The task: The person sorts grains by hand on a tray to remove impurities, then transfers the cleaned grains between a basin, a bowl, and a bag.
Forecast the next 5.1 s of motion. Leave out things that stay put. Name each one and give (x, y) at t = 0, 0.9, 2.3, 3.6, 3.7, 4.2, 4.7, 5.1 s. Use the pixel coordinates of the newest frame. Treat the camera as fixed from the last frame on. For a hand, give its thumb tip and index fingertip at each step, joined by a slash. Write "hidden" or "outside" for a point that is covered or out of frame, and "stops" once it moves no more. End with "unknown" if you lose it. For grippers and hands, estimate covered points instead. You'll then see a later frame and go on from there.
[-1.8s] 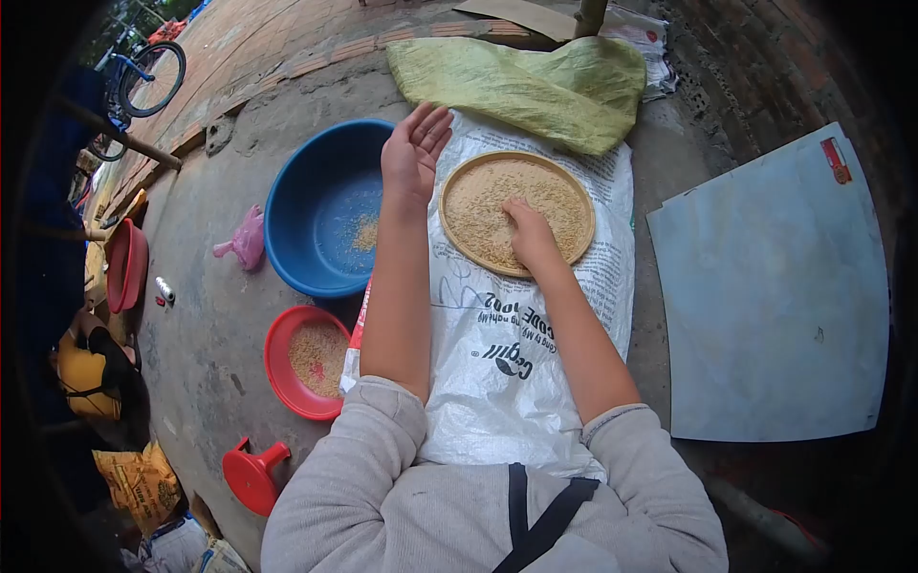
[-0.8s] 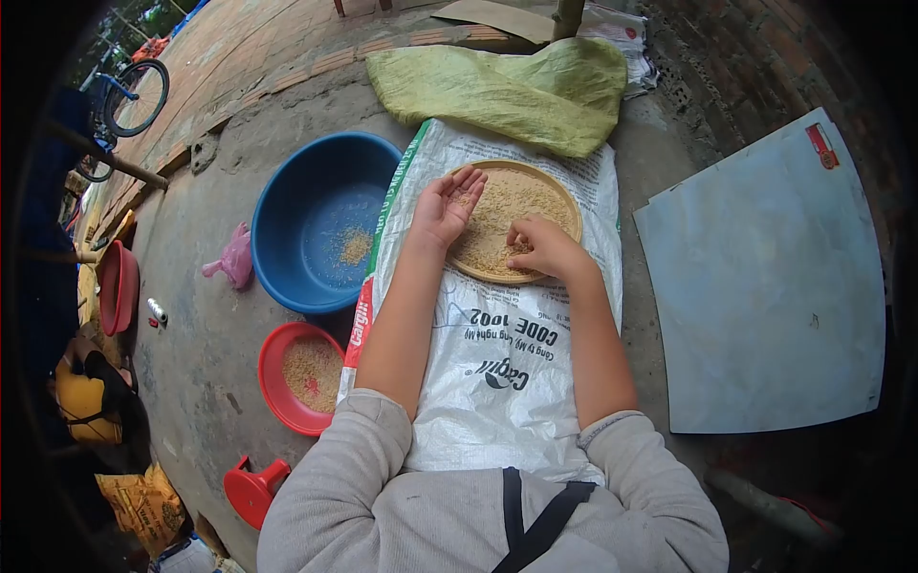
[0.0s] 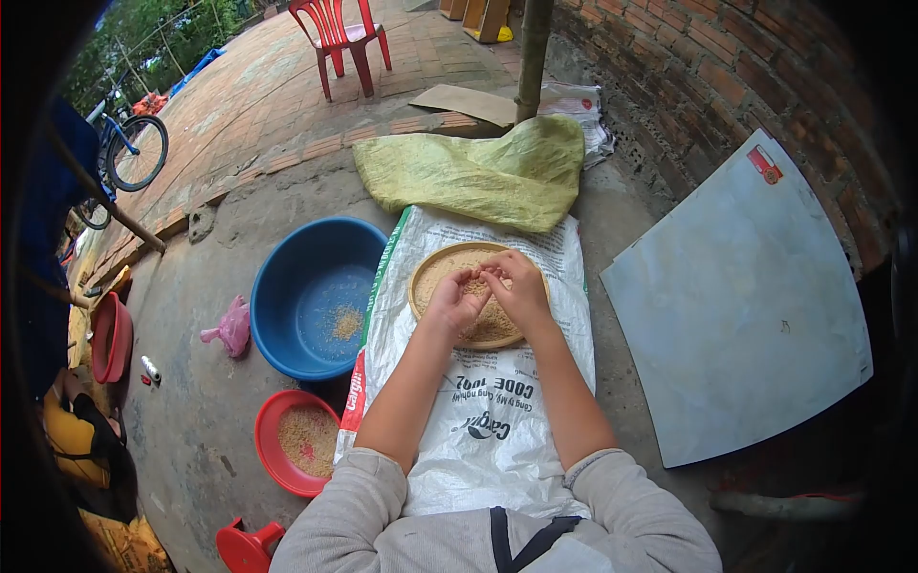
left hand: (470, 271)/(484, 267) (461, 271)/(475, 266) (450, 272)/(462, 268) (493, 275)/(495, 269) (513, 293)/(513, 285) (491, 278)/(498, 264) (424, 71)/(421, 55) (470, 202)/(468, 194)
right hand: (487, 279)/(487, 269) (489, 282)/(494, 273) (490, 299)/(491, 291) (499, 272)/(476, 274) (502, 276)/(481, 274) (499, 283)/(490, 276) (487, 291)/(501, 301) (500, 277)/(507, 294)

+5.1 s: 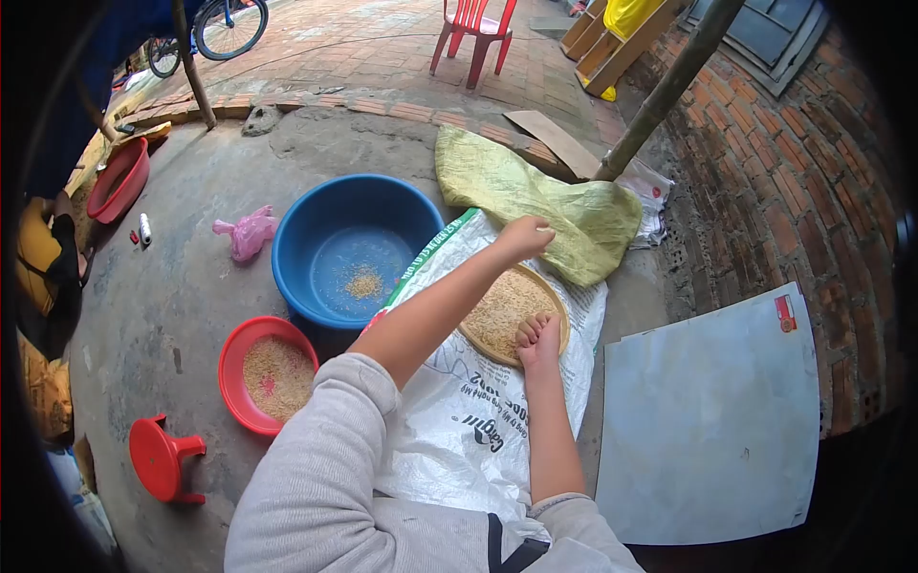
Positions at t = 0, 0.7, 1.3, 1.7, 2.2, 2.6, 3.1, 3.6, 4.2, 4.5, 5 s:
left hand: (552, 232)/(549, 225) (517, 292)/(530, 297) (384, 260)/(372, 256) (487, 275)/(502, 288) (492, 296)/(510, 299) (500, 291)/(513, 295) (488, 289)/(505, 290) stops
right hand: (542, 309)/(544, 326) (514, 310)/(511, 308) (507, 336)/(512, 332) (507, 298)/(508, 293) (517, 344)/(523, 338) (534, 311)/(537, 305) (512, 308)/(512, 303) (525, 312)/(528, 309) (511, 337)/(517, 332) (516, 306)/(521, 298) (512, 325)/(515, 320)

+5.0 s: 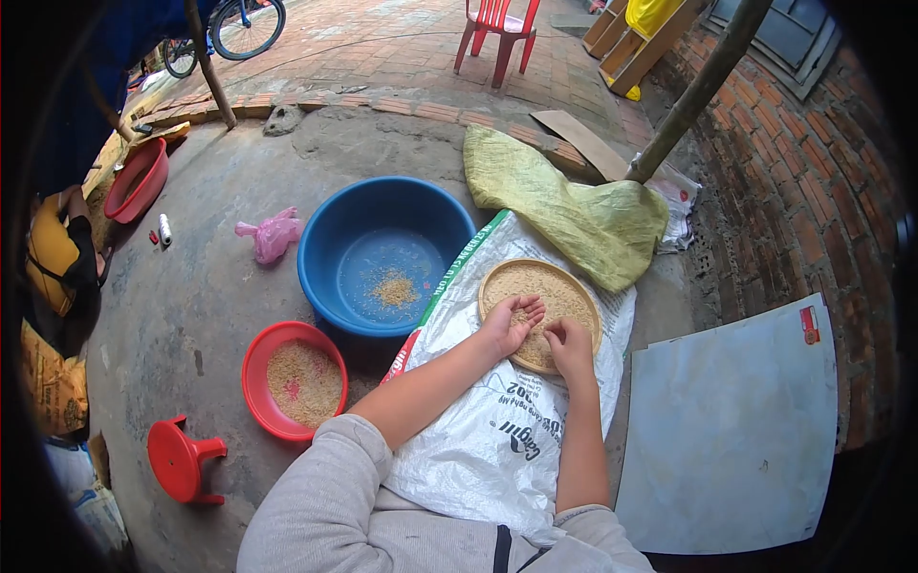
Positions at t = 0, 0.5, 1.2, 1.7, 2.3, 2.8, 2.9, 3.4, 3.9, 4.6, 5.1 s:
right hand: (546, 334)/(549, 330) (542, 340)/(550, 327) (551, 313)/(554, 303) (530, 344)/(539, 327) (555, 322)/(559, 317) (542, 335)/(560, 316) (530, 349)/(545, 328) (544, 349)/(549, 345) (553, 320)/(562, 307) (547, 342)/(553, 339) (554, 327)/(561, 314)

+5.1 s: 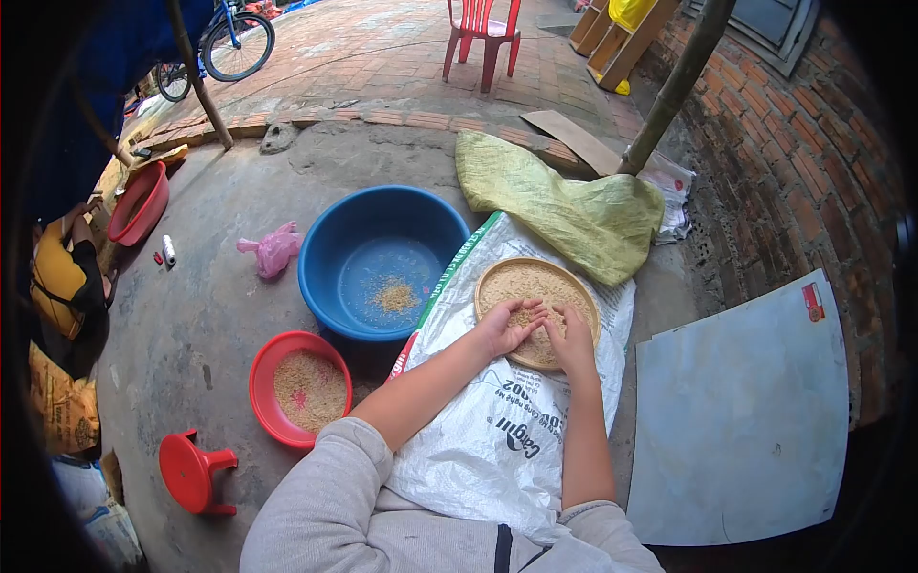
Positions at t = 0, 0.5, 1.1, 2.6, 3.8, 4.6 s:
left hand: (524, 300)/(537, 300) (521, 299)/(534, 296) (517, 300)/(531, 304) (480, 241)/(469, 216) (512, 267)/(507, 259) (521, 272)/(546, 278)
right hand: (549, 321)/(556, 308) (535, 352)/(542, 341) (539, 317)/(540, 306) (500, 343)/(534, 297) (516, 279)/(521, 282) (541, 262)/(531, 280)

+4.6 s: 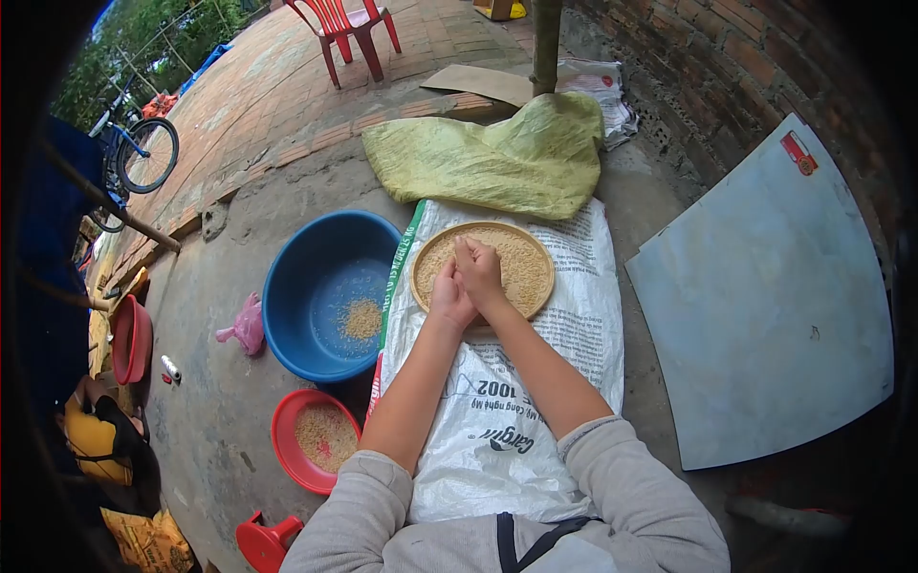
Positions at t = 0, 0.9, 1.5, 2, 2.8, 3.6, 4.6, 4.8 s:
left hand: (452, 253)/(481, 248) (453, 260)/(460, 262) (443, 259)/(459, 256) (466, 264)/(478, 262) (462, 261)/(457, 278) (452, 258)/(448, 279) (329, 271)/(340, 278) (328, 284)/(335, 291)
right hand: (459, 239)/(460, 261) (502, 263)/(516, 249) (509, 257)/(509, 270) (469, 272)/(470, 265) (849, 288)/(826, 148) (477, 297)/(484, 263) (496, 277)/(492, 270) (496, 275)/(494, 271)

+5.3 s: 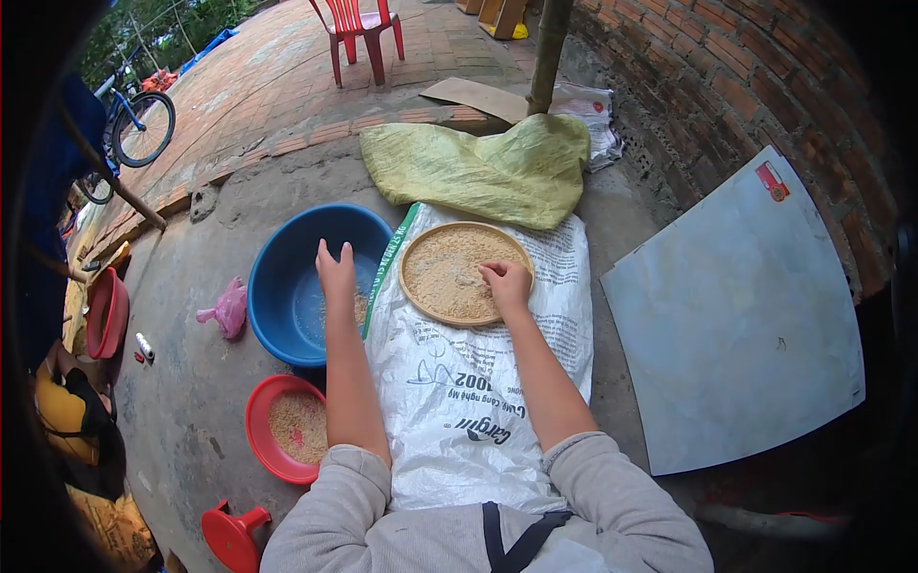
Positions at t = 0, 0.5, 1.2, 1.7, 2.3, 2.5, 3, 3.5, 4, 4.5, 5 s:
left hand: (345, 243)/(320, 238) (432, 247)/(451, 239) (438, 252)/(453, 250) (432, 253)/(444, 249) (420, 257)/(437, 252) (421, 255)/(440, 250) (420, 254)/(437, 245) (425, 254)/(443, 248) (476, 259)/(479, 245) (427, 249)/(449, 241) (266, 246)/(279, 245)
right hand: (482, 268)/(484, 265) (455, 260)/(456, 244) (452, 273)/(450, 259) (463, 257)/(465, 247) (446, 258)/(446, 251) (434, 264)/(430, 255) (457, 289)/(461, 276) (435, 269)/(434, 261) (466, 253)/(447, 248) (437, 255)/(425, 246) (497, 249)/(511, 235)

